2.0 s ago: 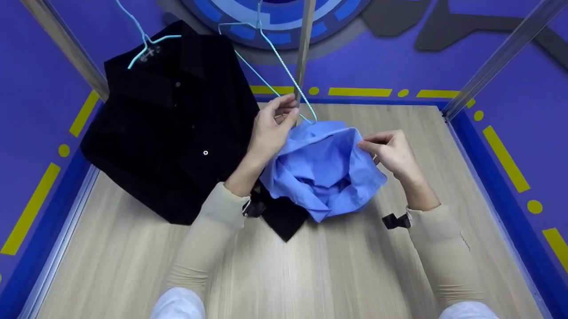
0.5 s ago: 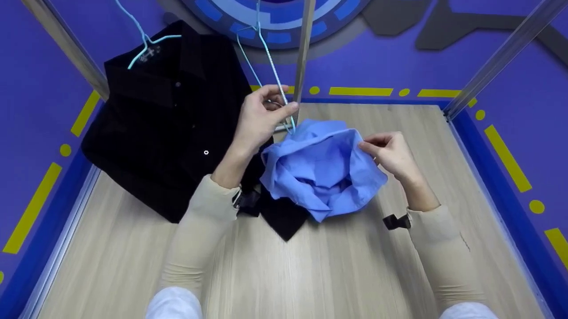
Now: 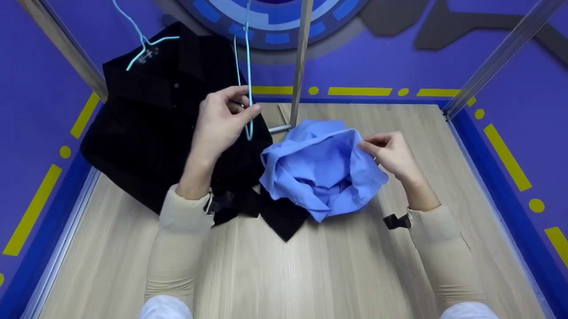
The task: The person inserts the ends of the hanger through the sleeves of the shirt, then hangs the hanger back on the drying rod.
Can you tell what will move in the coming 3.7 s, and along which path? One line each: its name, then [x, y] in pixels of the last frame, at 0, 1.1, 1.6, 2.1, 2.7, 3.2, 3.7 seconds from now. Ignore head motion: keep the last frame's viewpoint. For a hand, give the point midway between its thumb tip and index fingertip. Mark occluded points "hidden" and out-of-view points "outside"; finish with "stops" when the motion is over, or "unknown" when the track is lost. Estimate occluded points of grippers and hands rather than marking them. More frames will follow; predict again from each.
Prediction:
light blue wire hanger: hidden [244, 60] [246, 58] [234, 55] [216, 56] [225, 67] [224, 80]

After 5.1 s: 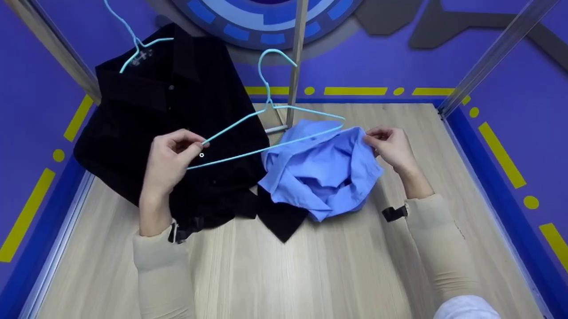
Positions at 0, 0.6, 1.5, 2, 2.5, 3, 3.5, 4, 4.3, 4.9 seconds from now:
light blue wire hanger: [269, 124] [289, 141] [317, 144] [324, 146] [326, 146] [328, 147] [330, 148] [335, 141] [338, 134] [340, 132]
left hand: [208, 147] [231, 155] [260, 159] [270, 161] [273, 161] [274, 160] [274, 158] [260, 142] [258, 150] [281, 172]
right hand: [366, 140] [364, 138] [352, 139] [344, 139] [341, 142] [340, 139] [338, 138] [345, 131] [351, 125] [353, 123]

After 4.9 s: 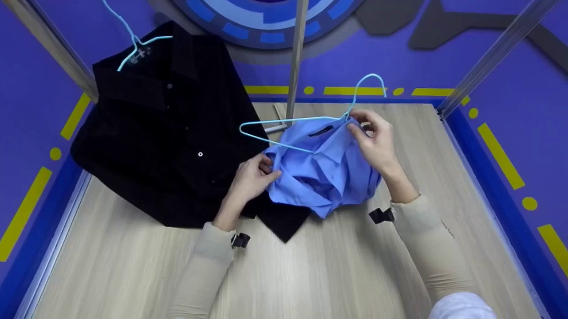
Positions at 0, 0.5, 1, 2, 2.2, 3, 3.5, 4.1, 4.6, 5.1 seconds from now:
light blue wire hanger: [339, 132] [342, 131] [343, 131] [342, 134] [343, 136] [341, 138] [342, 137] [343, 141] stops
left hand: [279, 172] [272, 167] [261, 154] [254, 137] [254, 139] [248, 138] [247, 137] stops
right hand: [352, 123] [355, 123] [356, 122] [355, 124] [354, 126] [350, 128] [350, 128] [352, 139] [352, 146] [348, 144]

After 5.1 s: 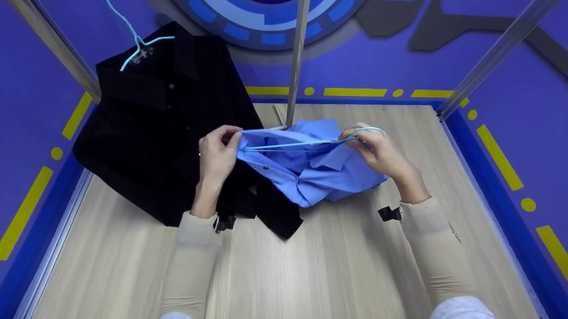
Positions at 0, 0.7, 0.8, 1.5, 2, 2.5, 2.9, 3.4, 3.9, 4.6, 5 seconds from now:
light blue wire hanger: [340, 144] [339, 147] [338, 146] [334, 140] [332, 138] [328, 138] [332, 136] [335, 137] [336, 140] [334, 141] [332, 143]
blue collared shirt: [315, 162] [316, 162] [315, 161] [323, 160] [328, 162] stops
left hand: [245, 135] [244, 133] [245, 133] [251, 137] [263, 144] [277, 148] [286, 155] [288, 161] [279, 147] [280, 147] [284, 150]
right hand: [348, 145] [346, 150] [345, 149] [343, 140] [344, 134] [338, 136] [340, 134] [344, 133] [344, 136] [341, 139] [339, 140]

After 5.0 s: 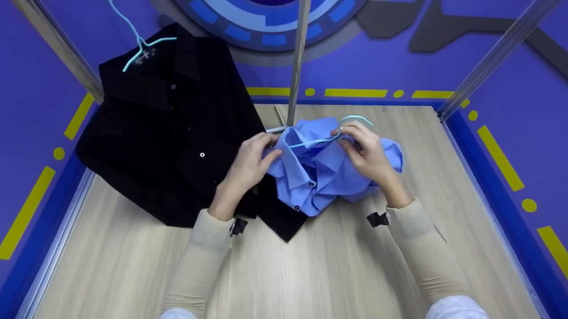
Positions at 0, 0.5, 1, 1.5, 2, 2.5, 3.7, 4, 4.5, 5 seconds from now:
light blue wire hanger: [332, 143] [334, 141] [335, 143] [334, 147] [336, 150] [337, 148] [330, 142] [325, 142] [317, 132] [322, 132]
left hand: [285, 150] [283, 147] [282, 150] [280, 153] [282, 156] [284, 157] [280, 157] [287, 153] [279, 141] [272, 147]
right hand: [339, 140] [348, 133] [351, 136] [350, 143] [355, 140] [359, 134] [353, 139] [350, 138] [358, 131] [364, 131]

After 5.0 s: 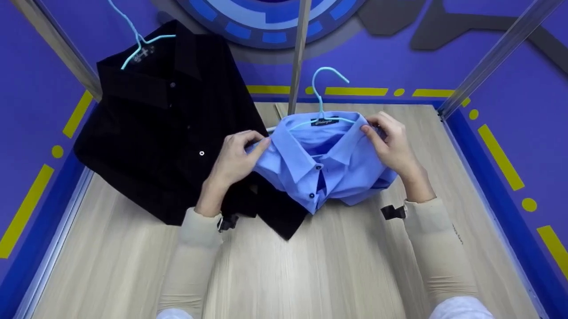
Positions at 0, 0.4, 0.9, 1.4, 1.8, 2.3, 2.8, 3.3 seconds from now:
light blue wire hanger: [322, 131] [324, 133] [308, 122] [288, 101] [276, 96] [258, 91] [239, 90] hidden
blue collared shirt: [325, 163] [324, 164] [314, 157] [304, 141] [294, 136] [282, 132] [269, 131] hidden
left hand: [272, 146] [269, 151] [254, 143] [237, 133] [226, 131] [210, 130] [191, 131] unknown
right hand: [365, 130] [366, 129] [376, 124] [373, 125] [363, 130] [363, 133] [366, 140] unknown

